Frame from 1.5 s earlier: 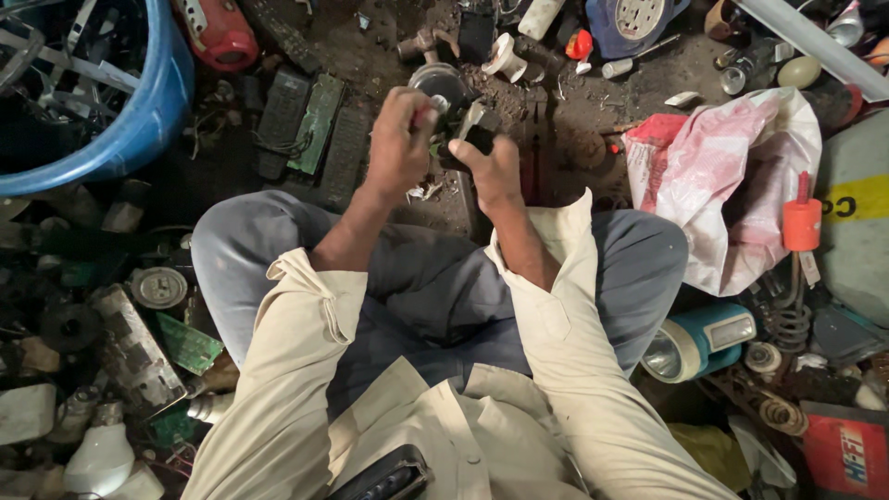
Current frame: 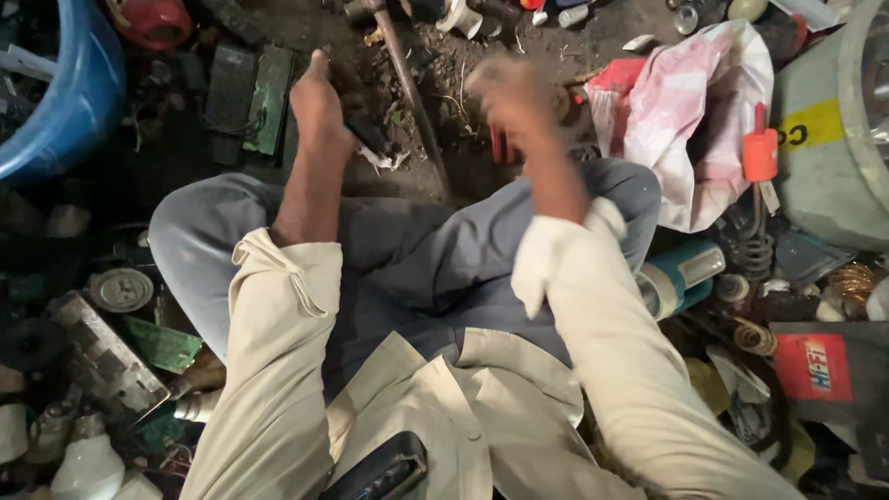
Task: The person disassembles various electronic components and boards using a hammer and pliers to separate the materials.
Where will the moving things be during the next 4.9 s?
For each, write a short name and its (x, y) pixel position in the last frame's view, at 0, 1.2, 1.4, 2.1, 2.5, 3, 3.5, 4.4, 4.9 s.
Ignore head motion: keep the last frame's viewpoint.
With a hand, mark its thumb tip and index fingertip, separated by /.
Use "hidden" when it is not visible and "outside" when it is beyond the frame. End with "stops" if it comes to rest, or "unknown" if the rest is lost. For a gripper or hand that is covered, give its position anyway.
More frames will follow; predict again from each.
small black box component: (358, 129) (397, 111) (366, 76) (482, 143) (631, 123) hidden hidden hidden hidden
thin yellow wire: hidden (453, 95) (483, 110) hidden hidden hidden hidden hidden hidden
claw hammer: (406, 81) (406, 81) (406, 81) (406, 81) (406, 81) (406, 81) (376, 78) (338, 42) outside
black remote control: (291, 131) (291, 131) (291, 131) (291, 131) (291, 131) (291, 131) (254, 66) (256, 32) (229, 3)
left hand: (315, 56)/(337, 62) (378, 99)/(387, 91) (351, 77)/(351, 55) (400, 103)/(399, 91) (346, 87)/(349, 89) (256, 79)/(247, 84) (279, 108)/(274, 107) (300, 69)/(298, 64) (295, 65)/(292, 67)
right hand: (486, 99)/(493, 83) (393, 129)/(413, 103) (429, 118)/(440, 102) (468, 160)/(489, 121) (625, 127)/(637, 113) (541, 126)/(541, 98) (391, 139)/(400, 120) (379, 107)/(393, 87) (390, 100)/(407, 70)

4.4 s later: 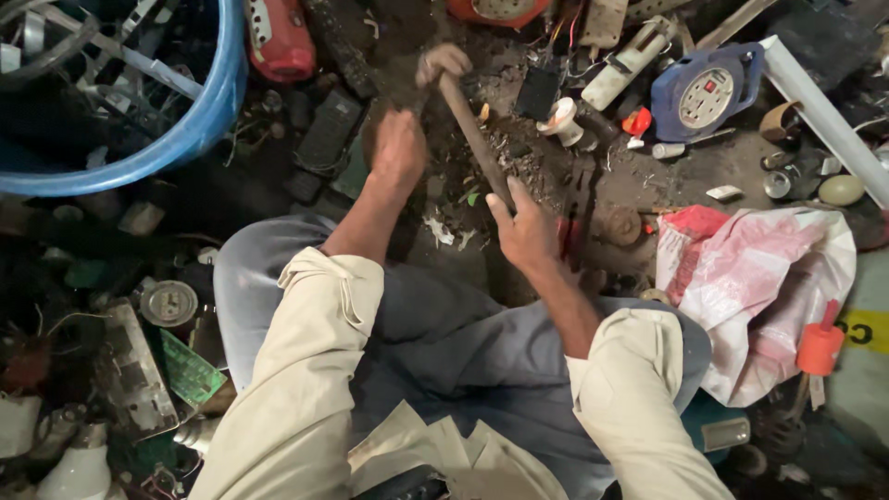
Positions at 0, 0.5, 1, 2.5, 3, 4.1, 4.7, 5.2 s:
claw hammer: (472, 132) (509, 103) (509, 113) (546, 96) (515, 100) (517, 168) (537, 154) (518, 142)
black remote control: (410, 111) (416, 98) (418, 103) (427, 93) (429, 80) (434, 69) (486, 168) (440, 94)
left hand: (408, 128)/(408, 124) (412, 129)/(408, 129) (412, 132)/(410, 135) (412, 123)/(413, 126) (417, 120)/(411, 116) (408, 102)/(396, 91) (469, 188)/(465, 153) (415, 137)/(401, 133)
right hand: (491, 198)/(507, 181) (505, 195)/(527, 173) (500, 198)/(518, 180) (512, 190)/(529, 182) (516, 186)/(534, 176) (505, 194)/(509, 201) (515, 179)/(521, 165) (516, 186)/(540, 166)

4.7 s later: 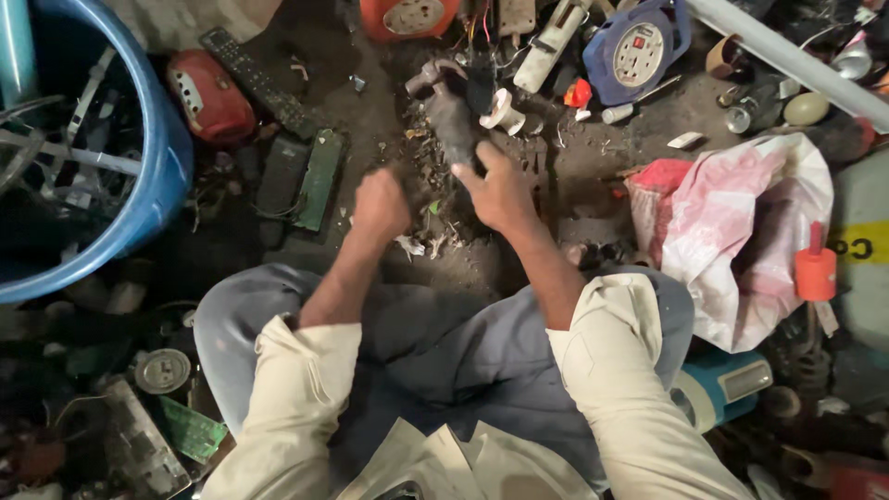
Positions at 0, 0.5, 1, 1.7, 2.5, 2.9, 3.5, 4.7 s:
claw hammer: (465, 146) (455, 137) (422, 83) (386, 117) (444, 122) stops
black remote control: (393, 174) (351, 110) (367, 113) (371, 108) (461, 138) (424, 141) (419, 130) (336, 111)
green circuit board: hidden hidden hidden hidden hidden (472, 160) (441, 205) (431, 218)
left hand: (420, 191)/(410, 158) (361, 153)/(347, 152) (355, 152)/(355, 153) (370, 157)/(357, 149) (457, 182)/(433, 149) (422, 151)/(435, 150) (419, 143)/(435, 136) (364, 109)/(355, 128)
right hand: (460, 173)/(465, 158) (473, 178)/(493, 154) (464, 159)/(473, 144) (442, 170)/(451, 156) (475, 144)/(474, 137) (483, 147)/(479, 133) (439, 187)/(438, 125) (421, 199)/(440, 175)

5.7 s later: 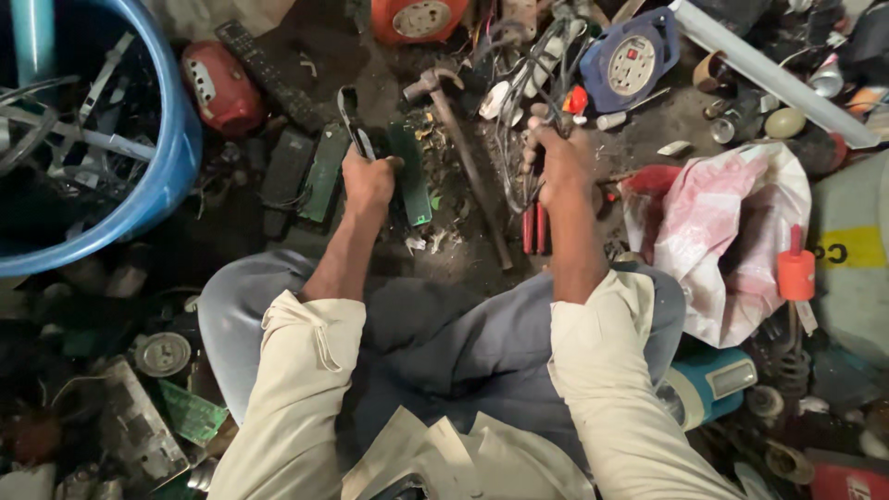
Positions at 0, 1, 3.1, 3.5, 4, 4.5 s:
green circuit board: (410, 174) (420, 151) hidden hidden hidden hidden
dark grey remote control casing: (322, 174) (322, 174) (322, 174) (323, 146) (403, 136) (418, 126)
green and orange circuit board: (322, 174) (322, 174) hidden (324, 139) hidden hidden
left hand: (398, 162)/(386, 142) (402, 147)/(390, 124) (335, 149)/(328, 143) (342, 158)/(339, 157) (402, 151)/(393, 148) (357, 118)/(359, 125)
right hand: (533, 127)/(533, 119) (452, 114)/(465, 81) (755, 223)/(809, 241) (436, 207)/(436, 188) (417, 195)/(429, 161) (443, 138)/(465, 125)

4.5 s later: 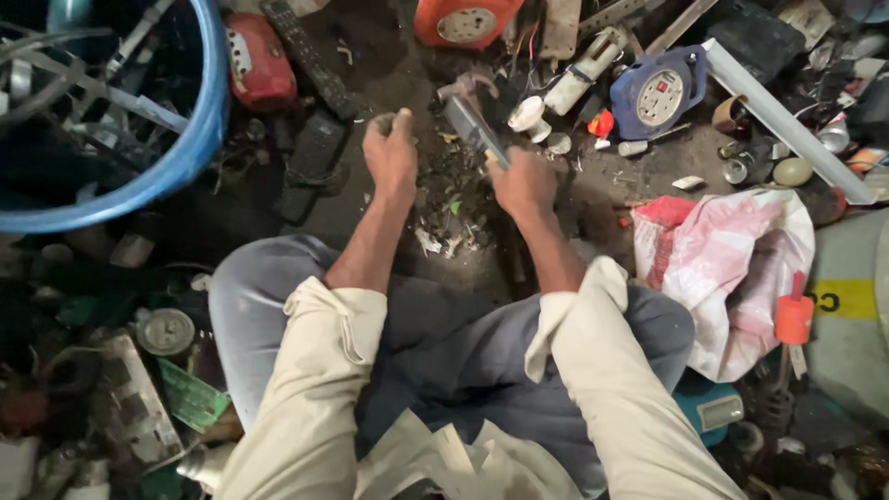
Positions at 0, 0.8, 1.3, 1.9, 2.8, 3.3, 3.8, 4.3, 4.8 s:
dark grey remote control casing: (475, 132) (497, 169) (472, 158) (414, 151) (419, 139) (463, 150) (492, 81) (453, 93) (465, 93)
green and orange circuit board: hidden (460, 195) (461, 193) (504, 166) (558, 189) (492, 176) (486, 203) stops
small yellow battery: hidden hidden hidden (415, 160) (408, 172) (449, 193) (518, 105) hidden hidden
left hand: (405, 113)/(403, 119) (480, 158)/(471, 159) (436, 115)/(463, 135) (353, 106)/(370, 117) (386, 90)/(382, 87) (404, 81)/(445, 93) (385, 86)/(403, 92) (459, 112)/(465, 117) (466, 123)/(466, 122)
right hand: (492, 146)/(514, 137) (489, 179)/(498, 137) (478, 177)/(491, 148) (537, 168)/(554, 163) (535, 175)/(521, 182) (481, 180)/(457, 182) (502, 119)/(536, 93) (471, 152)/(472, 155) (479, 158)/(474, 156)

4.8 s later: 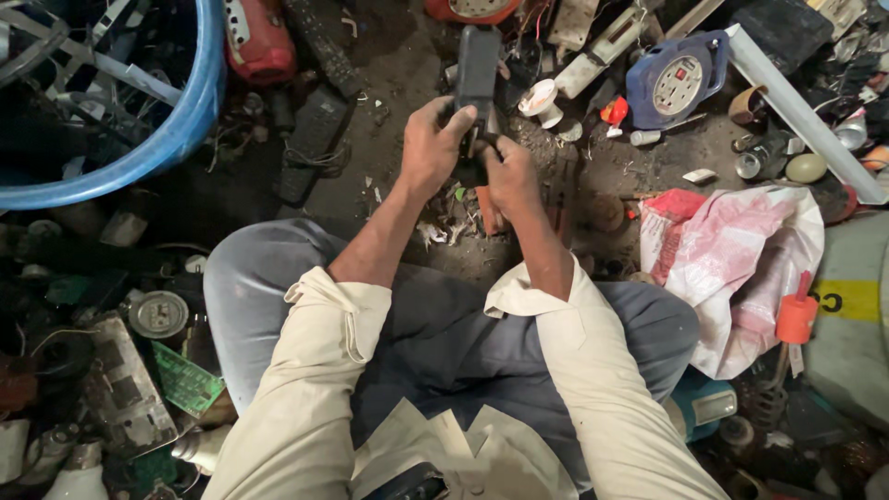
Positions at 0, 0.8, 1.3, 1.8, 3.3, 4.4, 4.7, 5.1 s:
claw hammer: (498, 128) (498, 128) (498, 128) (498, 128) (497, 143) (487, 148) (491, 129) (490, 129)
dark grey remote control casing: (475, 83) (501, 105) (584, 51) (436, 95) (429, 165) hidden hidden hidden
small yellow battery: hidden hidden hidden hidden hidden (480, 151) (474, 169) (468, 190)
long black remote with buttons: (324, 47) (324, 47) (324, 47) (324, 47) (324, 47) (324, 47) (324, 47) (304, 25)
left hand: (472, 113)/(471, 111) (387, 67)/(362, 46) (417, 86)/(400, 74) (422, 74)/(418, 71) (435, 157)/(443, 149) (473, 166)/(463, 150) (414, 116)/(404, 92) (340, 50)/(320, 53)
right hand: (483, 149)/(478, 147) (535, 136)/(538, 109) (534, 135)/(556, 105) (483, 159)/(480, 157) (498, 222)/(505, 212) (485, 174)/(499, 146) (496, 166)/(494, 151) (463, 178)/(464, 156)

